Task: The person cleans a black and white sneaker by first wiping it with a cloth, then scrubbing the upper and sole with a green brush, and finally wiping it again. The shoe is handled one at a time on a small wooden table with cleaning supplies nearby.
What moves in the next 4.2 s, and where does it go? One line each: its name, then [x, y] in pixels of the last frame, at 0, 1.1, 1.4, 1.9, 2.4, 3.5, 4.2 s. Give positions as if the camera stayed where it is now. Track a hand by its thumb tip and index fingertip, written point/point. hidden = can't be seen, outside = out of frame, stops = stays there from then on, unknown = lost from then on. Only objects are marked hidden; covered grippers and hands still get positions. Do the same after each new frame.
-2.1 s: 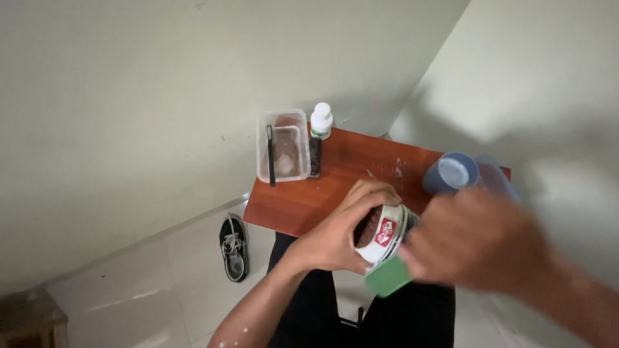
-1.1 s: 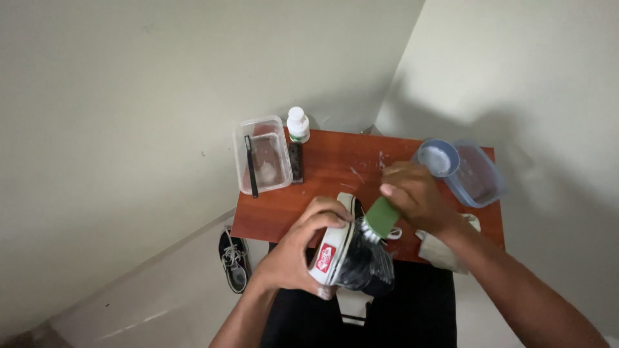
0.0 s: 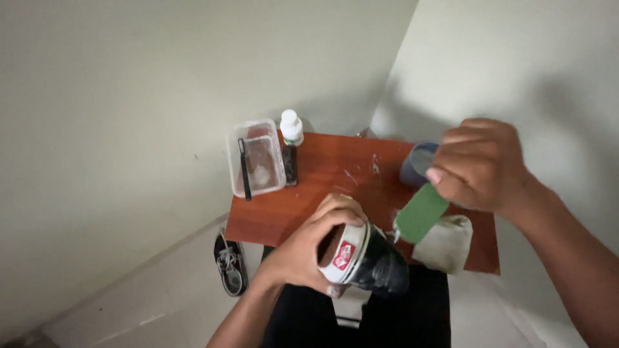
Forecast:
black and white sneaker: [366, 257] [359, 221] [357, 206] [359, 191] [358, 212] [335, 213] [338, 213]
green scrub brush: [426, 208] [423, 218] [421, 198] [385, 213] [404, 203] [445, 220] [284, 160]
left hand: [348, 297]/[364, 225] [357, 266]/[347, 186] [359, 236]/[340, 176] [370, 229]/[336, 166] [369, 250]/[341, 182] [314, 245]/[284, 226] [281, 232]/[266, 208]
right hand: [436, 161]/[464, 179] [438, 172]/[474, 189] [451, 166]/[473, 170] [416, 177]/[438, 199] [426, 187]/[447, 201] [451, 231]/[440, 225] [291, 198]/[288, 177]

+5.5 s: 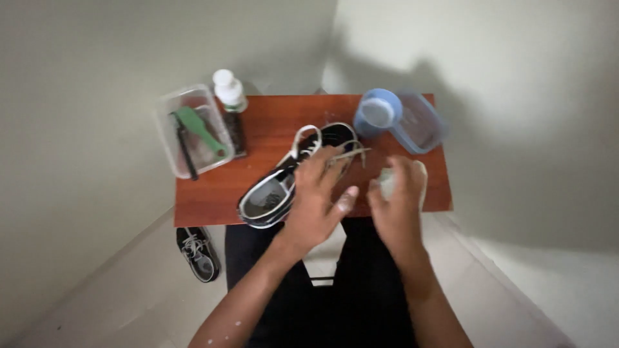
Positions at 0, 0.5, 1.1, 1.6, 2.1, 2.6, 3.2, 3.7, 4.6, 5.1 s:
black and white sneaker: [295, 178] [295, 178] [295, 178] [295, 178] [303, 173] [299, 183] [302, 179] [293, 197] [290, 200] [297, 195]
beige cloth: [403, 185] [407, 199] [311, 221] [236, 227] [229, 242] [220, 227] [238, 228] [235, 237] [297, 272] [353, 265]
left hand: [359, 193]/[350, 159] [402, 199]/[394, 172] [262, 254]/[236, 235] [242, 247]/[220, 221] [234, 250]/[218, 242] [246, 241]/[211, 221] [263, 239]/[237, 225] [259, 248]/[239, 234] [312, 312]/[297, 270] [258, 200]/[265, 206]
right hand: [373, 182]/[390, 157] [402, 197]/[410, 190] [318, 244]/[333, 208] [254, 228]/[236, 219] [270, 260]/[265, 195] [271, 227]/[269, 223] [268, 224]/[264, 225] [255, 228]/[242, 229] [305, 281]/[298, 239] [360, 247]/[354, 236]

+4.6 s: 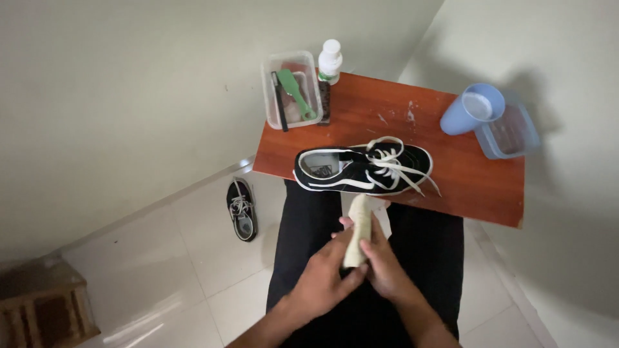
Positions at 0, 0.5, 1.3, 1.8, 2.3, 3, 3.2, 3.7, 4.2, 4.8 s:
black and white sneaker: [363, 167] [366, 167] [366, 166] [390, 139] [375, 131] [370, 128] [371, 130] [369, 134] [375, 139] [375, 139]
beige cloth: [359, 230] [407, 246] [446, 215] [511, 182] [499, 171] [454, 174] [447, 142] [416, 205] [435, 225] [358, 244]
left hand: [365, 268]/[359, 227] [330, 163]/[335, 170] [352, 151]/[342, 141] [366, 129]/[353, 135] [363, 117]/[356, 123] [353, 187]/[357, 168] [354, 190]/[359, 179] [365, 195]/[367, 187] [375, 238]/[367, 225] [347, 225]/[344, 214]
right hand: [363, 241]/[358, 208] [416, 231]/[409, 221] [441, 198]/[448, 185] [504, 160]/[528, 135] [486, 151]/[496, 140] [444, 173]/[454, 165] [446, 164]/[446, 142] [414, 206]/[416, 207] [431, 231]/[434, 220] [409, 217]/[405, 178]

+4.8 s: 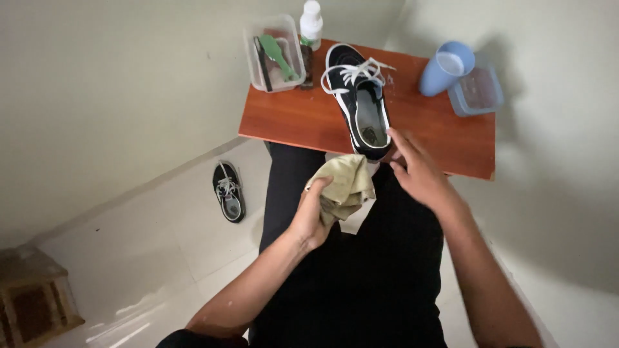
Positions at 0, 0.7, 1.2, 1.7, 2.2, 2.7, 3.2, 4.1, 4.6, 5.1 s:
black and white sneaker: [358, 101] [378, 115] [399, 121] [389, 101] [392, 102] [389, 103] [388, 101] [372, 106] [379, 119] [383, 119]
beige cloth: [343, 189] [329, 161] [336, 131] [340, 115] [337, 110] [313, 114] stops
left hand: [333, 171]/[330, 167] [330, 162]/[308, 153] [335, 128]/[314, 125] [352, 113]/[329, 97] [356, 120]/[337, 97] [393, 162]/[361, 124] [395, 147]/[349, 102] [331, 125]/[301, 103] [349, 150]/[327, 145] [364, 162]/[312, 128]
right hand: [391, 166]/[386, 128] [391, 162]/[403, 143] [415, 180]/[427, 162] [398, 156]/[408, 135] [405, 156]/[413, 136] [400, 152]/[409, 128] [398, 142]/[396, 103] [370, 155]/[388, 107] [317, 215]/[321, 142] [306, 214]/[322, 139]

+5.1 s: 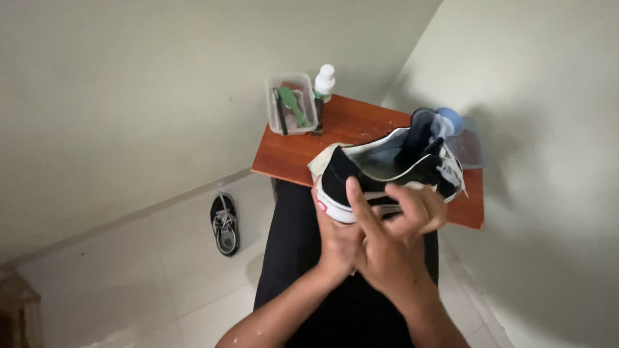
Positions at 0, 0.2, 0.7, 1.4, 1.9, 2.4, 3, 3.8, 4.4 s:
black and white sneaker: [387, 171] [381, 170] [386, 176] [390, 168] [387, 157] [387, 167] [386, 169] [400, 158] [401, 159]
left hand: [374, 210]/[326, 176] [337, 188]/[337, 181] [355, 206]/[330, 172] [345, 198]/[334, 161] [352, 198]/[333, 154] [366, 210]/[336, 160] [369, 213]/[339, 165] [348, 186]/[336, 152] [359, 194]/[340, 153]
right hand: [327, 255]/[344, 189] [323, 267]/[330, 207] [436, 213]/[440, 198] [436, 176]/[463, 165] [433, 170]/[447, 179] [436, 158]/[447, 168] [443, 157]/[446, 164] [435, 182]/[434, 178] [367, 235]/[384, 172]

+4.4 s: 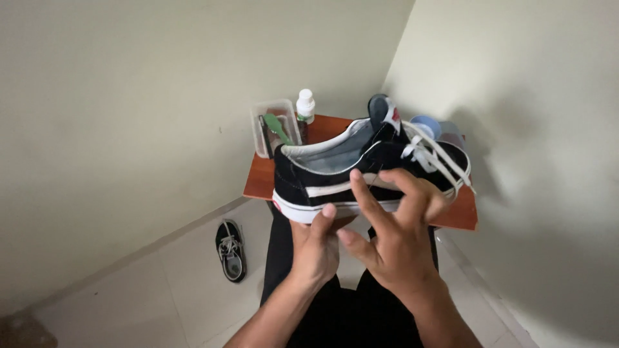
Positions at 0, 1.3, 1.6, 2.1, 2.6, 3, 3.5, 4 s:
black and white sneaker: [368, 168] [360, 167] [363, 162] [349, 165] [353, 171] [343, 169] [376, 179] [402, 163]
left hand: [330, 205]/[313, 169] [297, 199]/[310, 170] [298, 194]/[309, 164] [304, 201]/[297, 177] [306, 202]/[293, 175] [321, 206]/[294, 173] [377, 228]/[331, 208] [410, 220]/[386, 190]
right hand: [334, 242]/[346, 181] [418, 221]/[433, 193] [382, 229]/[421, 188] [331, 258]/[342, 198] [349, 271]/[352, 212] [382, 222]/[409, 182] [383, 263]/[399, 209] [415, 202]/[425, 199]

